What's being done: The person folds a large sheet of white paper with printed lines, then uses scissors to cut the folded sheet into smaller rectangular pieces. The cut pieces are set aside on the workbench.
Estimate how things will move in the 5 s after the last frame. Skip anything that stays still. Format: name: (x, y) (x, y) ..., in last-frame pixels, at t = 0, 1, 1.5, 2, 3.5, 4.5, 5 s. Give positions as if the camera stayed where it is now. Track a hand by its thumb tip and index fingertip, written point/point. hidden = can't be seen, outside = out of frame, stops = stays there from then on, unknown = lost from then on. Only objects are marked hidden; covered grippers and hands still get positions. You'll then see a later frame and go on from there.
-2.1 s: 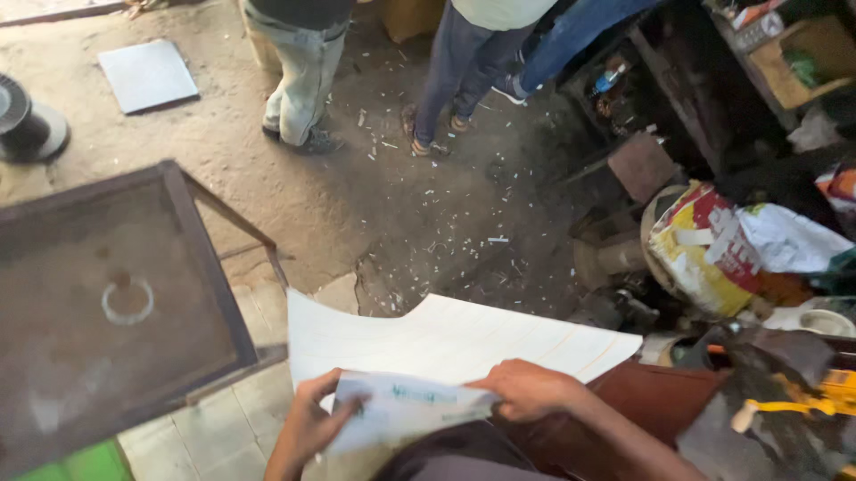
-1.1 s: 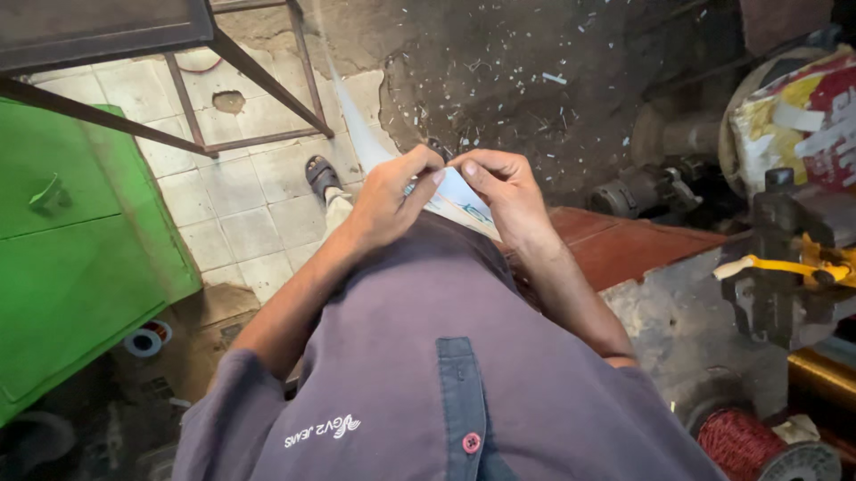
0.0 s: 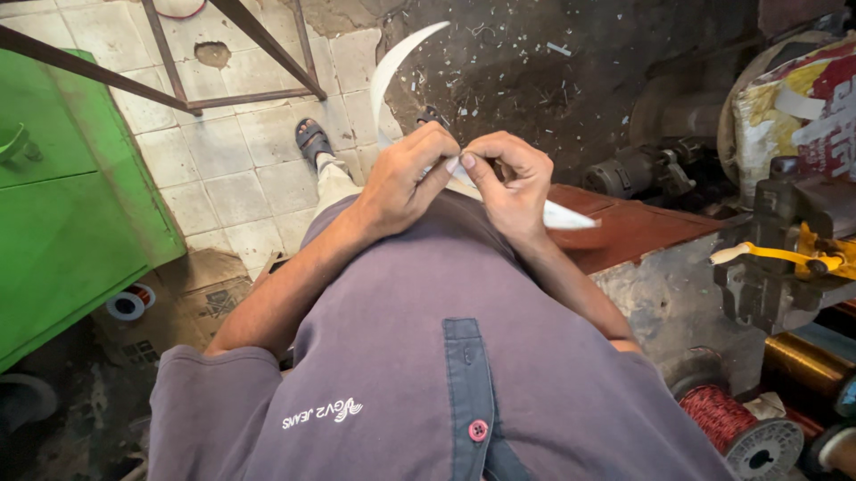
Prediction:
large white printed paper sheet: (448, 174) (445, 171) (448, 154) (451, 166) (448, 138) (446, 118) (442, 122)
left hand: (454, 164)/(453, 158) (443, 151)/(440, 147) (442, 159)/(443, 149) (440, 154)/(437, 148) (433, 168)/(445, 154) (429, 160)/(440, 143) (416, 159)/(424, 143)
right hand: (464, 158)/(465, 156) (457, 163)/(451, 158) (452, 160)/(452, 154) (452, 165)/(447, 160) (447, 168)/(444, 162) (446, 159)/(442, 143) (439, 161)/(436, 145)

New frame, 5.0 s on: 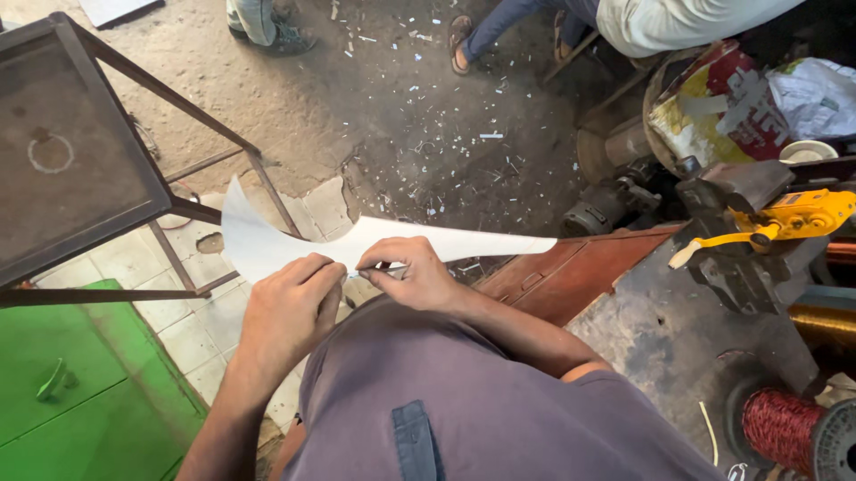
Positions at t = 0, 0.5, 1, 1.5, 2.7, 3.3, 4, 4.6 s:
large white printed paper sheet: (353, 249) (367, 282) (350, 255) (360, 247) (379, 278) (358, 266) (367, 265) (371, 273)
left hand: (339, 284)/(341, 270) (343, 293)/(345, 281) (338, 287)/(342, 274) (354, 274)/(356, 268) (362, 275)/(367, 263) stops
right hand: (367, 277)/(359, 266) (370, 282)/(364, 273) (376, 276)/(362, 266) (375, 273)/(369, 263) (390, 262)/(386, 254) (386, 266)/(384, 260) stops

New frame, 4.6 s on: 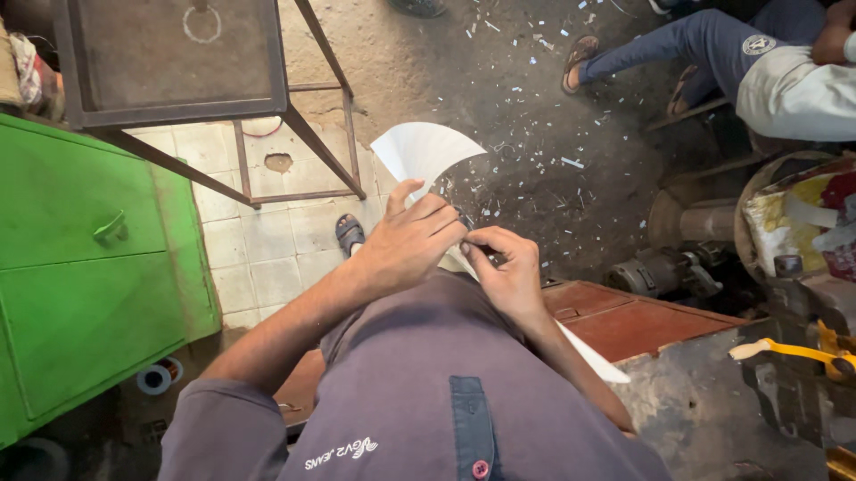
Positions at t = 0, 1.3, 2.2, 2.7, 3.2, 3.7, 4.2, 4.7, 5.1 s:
right hand: (468, 246)/(467, 238) (469, 245)/(463, 233) (469, 244)/(470, 237) (472, 247)/(471, 238) (473, 252)/(465, 241) (469, 251)/(467, 241) (473, 249)/(473, 242) (476, 253)/(475, 245) (481, 258)/(472, 244)

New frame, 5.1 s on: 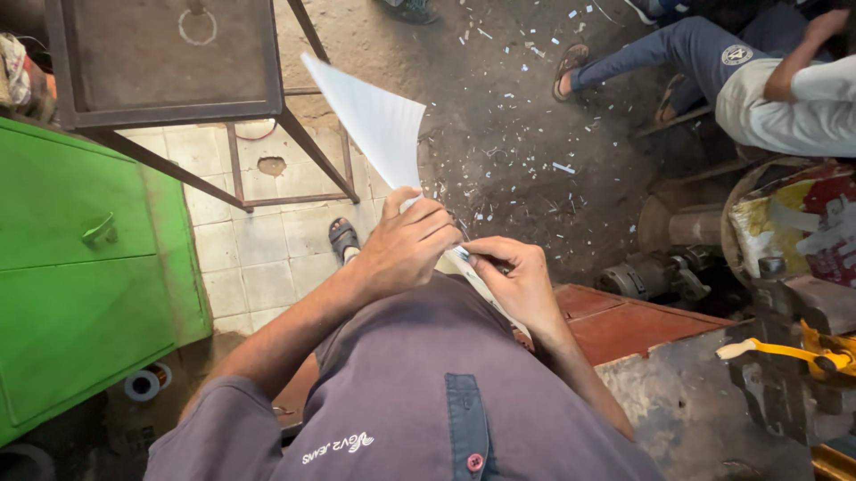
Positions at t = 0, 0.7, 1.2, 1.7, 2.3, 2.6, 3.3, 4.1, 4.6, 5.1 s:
large white printed paper sheet: (452, 249) (453, 257) (450, 259) (451, 254) (449, 252) (447, 258) (448, 237) (442, 249) (443, 252) (434, 246)
right hand: (473, 258)/(465, 244) (473, 262)/(468, 251) (467, 260)/(462, 249) (469, 261)/(469, 256) (469, 263)/(470, 255) (464, 259)/(464, 251) (472, 252)/(471, 246) (464, 251)/(463, 245) (467, 254)/(465, 249) (452, 247)/(451, 240)

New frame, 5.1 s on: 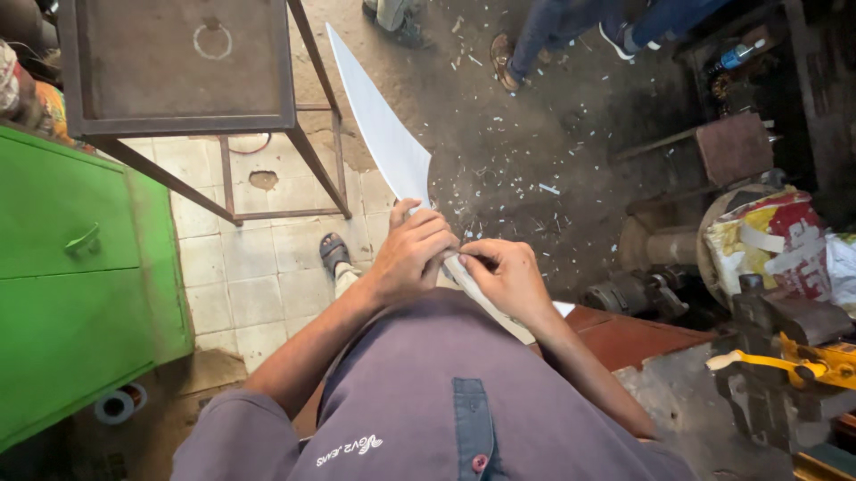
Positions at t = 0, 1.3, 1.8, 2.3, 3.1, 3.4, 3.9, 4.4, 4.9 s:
large white printed paper sheet: (447, 257) (446, 260) (423, 241) (408, 233) (413, 224) (432, 230) (432, 232) (431, 224) (429, 211)

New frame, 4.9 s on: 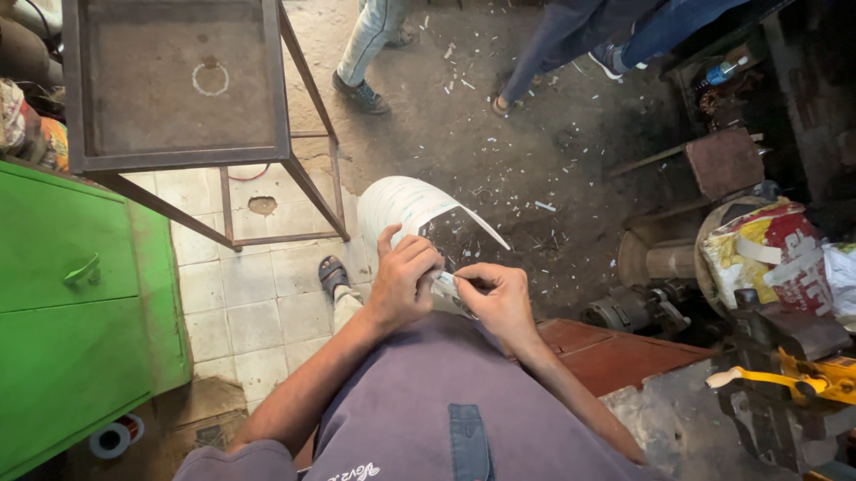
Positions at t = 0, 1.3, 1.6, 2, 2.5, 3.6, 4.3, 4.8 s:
large white printed paper sheet: (421, 240) (413, 250) (407, 253) (401, 238) (415, 251) (413, 238) (421, 240) (430, 251)

